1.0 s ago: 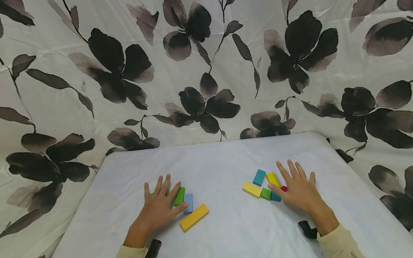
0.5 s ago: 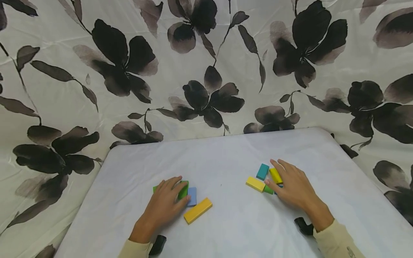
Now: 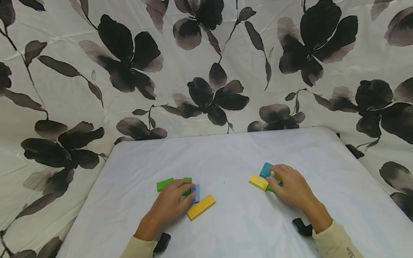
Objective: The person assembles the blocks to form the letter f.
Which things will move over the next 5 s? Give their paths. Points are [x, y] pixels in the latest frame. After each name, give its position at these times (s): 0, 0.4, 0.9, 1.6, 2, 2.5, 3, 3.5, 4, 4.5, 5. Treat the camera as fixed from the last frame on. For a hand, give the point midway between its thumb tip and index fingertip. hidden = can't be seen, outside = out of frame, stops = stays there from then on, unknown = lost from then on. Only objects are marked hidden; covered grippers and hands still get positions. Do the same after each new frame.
left hand: [190, 190] [191, 195] [190, 199] [188, 206] [189, 210] [188, 211] [189, 212] [190, 212] [190, 212] [190, 211] [194, 209]
right hand: [260, 173] [251, 176] [235, 182] [213, 192] [209, 194] [208, 195] [208, 196] [207, 198] [207, 198] [206, 197] [208, 190]

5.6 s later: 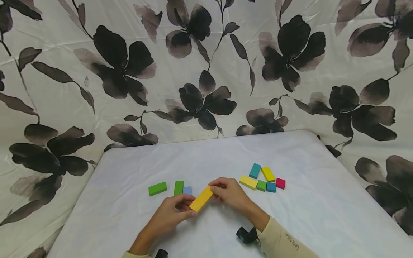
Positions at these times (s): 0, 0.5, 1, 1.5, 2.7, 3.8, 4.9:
long orange-yellow block: [202, 199] [209, 194] [217, 189] [218, 191] [222, 198] [222, 201] [223, 202]
left hand: [191, 205] [200, 201] [208, 197] [209, 199] [216, 204] [215, 207] [217, 209]
right hand: [203, 186] [209, 180] [216, 176] [217, 178] [217, 184] [216, 187] [217, 188]

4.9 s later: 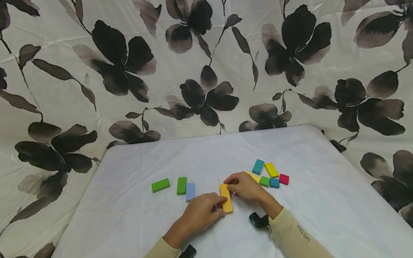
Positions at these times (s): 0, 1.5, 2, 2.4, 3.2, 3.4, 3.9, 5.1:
right hand: [220, 185] [224, 179] [239, 168] [253, 161] [267, 158] [266, 160] [264, 164] [263, 166]

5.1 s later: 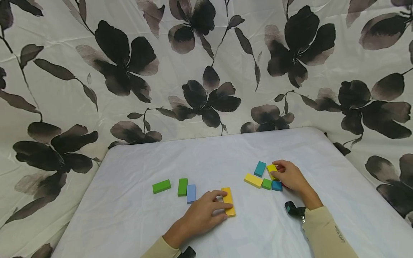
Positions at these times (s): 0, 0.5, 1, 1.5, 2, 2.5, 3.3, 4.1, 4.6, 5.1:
short bright yellow block: [274, 172] [274, 172] [276, 168] [275, 165] [270, 163] [259, 167] [245, 174] [236, 177] [232, 177] [228, 177]
right hand: [265, 167] [266, 166] [270, 160] [272, 158] [266, 156] [254, 160] [239, 166] [231, 169] [226, 169] [223, 168]

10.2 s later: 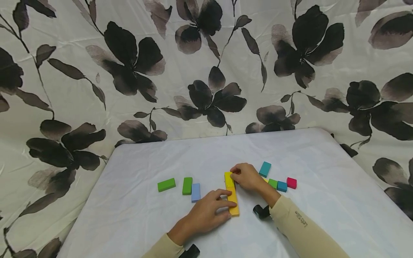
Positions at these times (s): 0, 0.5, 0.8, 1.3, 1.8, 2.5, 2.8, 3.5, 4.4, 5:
right hand: [224, 173] [224, 173] [224, 173] [228, 163] [239, 159] [253, 155] [257, 155] [255, 165] [254, 172] [252, 177]

